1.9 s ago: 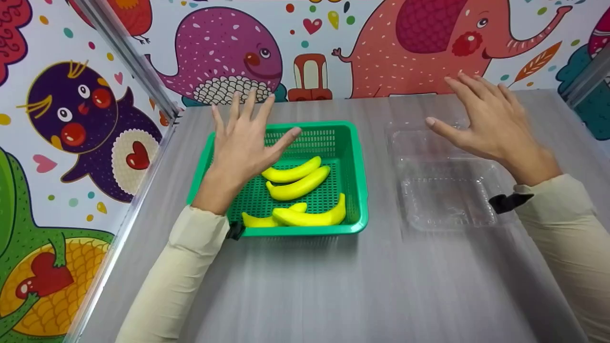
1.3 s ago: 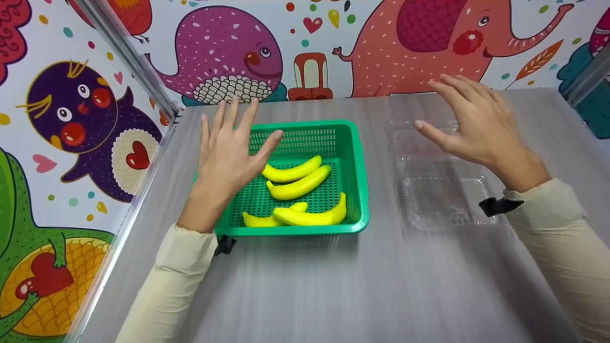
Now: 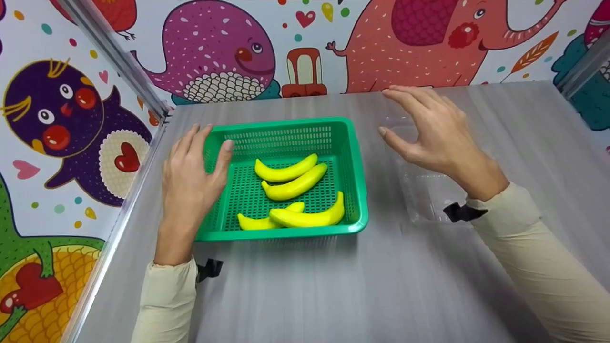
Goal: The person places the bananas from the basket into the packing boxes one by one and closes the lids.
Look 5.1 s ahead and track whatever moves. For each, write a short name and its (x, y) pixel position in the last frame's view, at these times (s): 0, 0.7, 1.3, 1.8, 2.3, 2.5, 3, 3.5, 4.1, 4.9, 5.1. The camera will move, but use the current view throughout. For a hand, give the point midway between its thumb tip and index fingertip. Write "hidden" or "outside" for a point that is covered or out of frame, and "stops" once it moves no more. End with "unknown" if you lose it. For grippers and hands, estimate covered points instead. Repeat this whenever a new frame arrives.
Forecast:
left hand: (220, 139) (210, 146) (206, 154) (199, 163) (199, 168) stops
right hand: (383, 117) (367, 125) (346, 144) (329, 165) (319, 185) (316, 192) (306, 209) (305, 220) (311, 225) stops

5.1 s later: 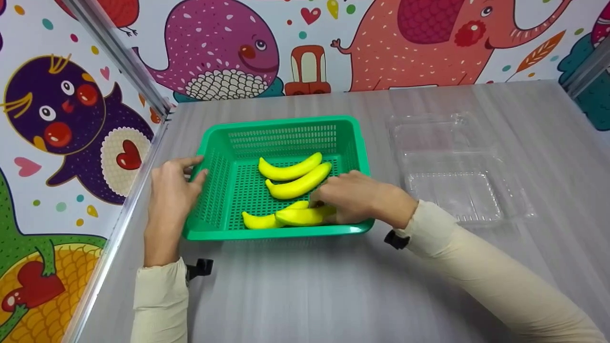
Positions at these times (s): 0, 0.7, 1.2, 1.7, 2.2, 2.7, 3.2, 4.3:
yellow banana: (313, 216) (309, 207) (313, 198) (322, 183) (334, 179) (354, 173) (386, 167) (448, 174)
right hand: (317, 222) (314, 212) (321, 204) (329, 193) (340, 187) (357, 183) (388, 177) (446, 182)

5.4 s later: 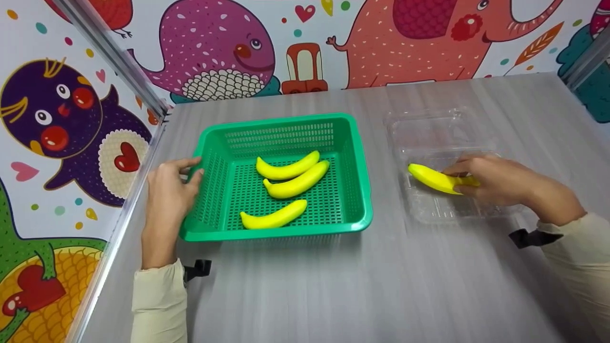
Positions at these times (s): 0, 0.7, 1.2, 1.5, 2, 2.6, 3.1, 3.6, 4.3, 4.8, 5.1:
right hand: (447, 189) (446, 187) (442, 185) (432, 180) (413, 174) (382, 170) (354, 172) (333, 172) (314, 183) (296, 191) (287, 191)

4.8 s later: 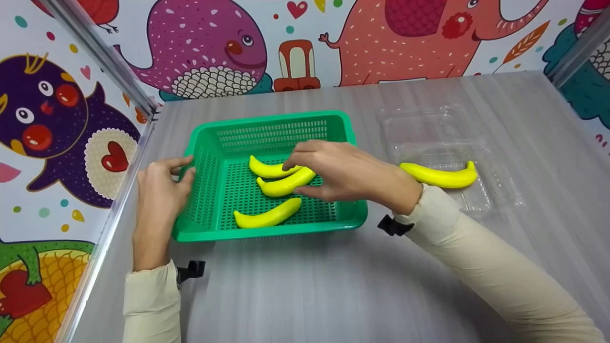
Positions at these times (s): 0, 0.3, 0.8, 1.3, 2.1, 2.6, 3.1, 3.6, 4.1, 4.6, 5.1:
yellow banana: (270, 217) (270, 217) (270, 217) (270, 217) (270, 217) (270, 217) (270, 217) (269, 218) (270, 218) (267, 214) (264, 203)
right hand: (291, 189) (282, 189) (275, 186) (264, 184) (253, 196) (257, 212) (259, 221) (271, 227) (272, 226) (272, 221) (272, 212)

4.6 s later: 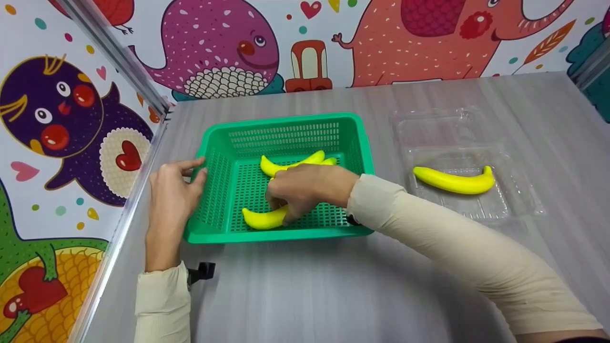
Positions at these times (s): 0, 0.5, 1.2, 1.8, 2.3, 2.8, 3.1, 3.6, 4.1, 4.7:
yellow banana: (277, 217) (276, 207) (283, 194) (298, 189) (312, 189) (327, 183) (328, 182) (346, 173) (366, 180) (398, 195)
right hand: (282, 224) (282, 216) (289, 200) (306, 196) (321, 195) (335, 191) (336, 189) (355, 182) (374, 192) (405, 206)

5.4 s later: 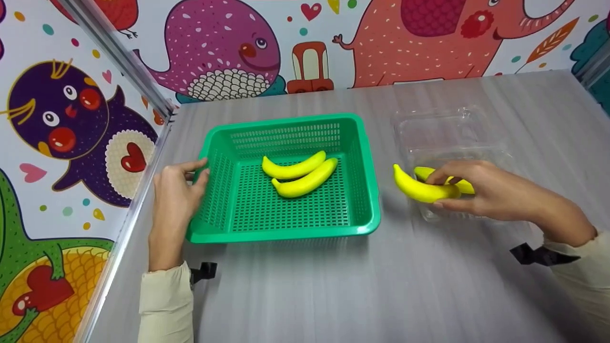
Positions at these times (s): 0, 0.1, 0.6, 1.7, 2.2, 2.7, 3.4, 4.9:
yellow banana: (431, 192) (436, 192) (452, 192) (460, 208) (459, 209) (449, 210) stops
left hand: (207, 167) (207, 167) (207, 167) (205, 173) (204, 179) stops
right hand: (432, 203) (436, 202) (451, 202) (467, 213) (464, 211) (446, 203) (414, 179) (327, 177)

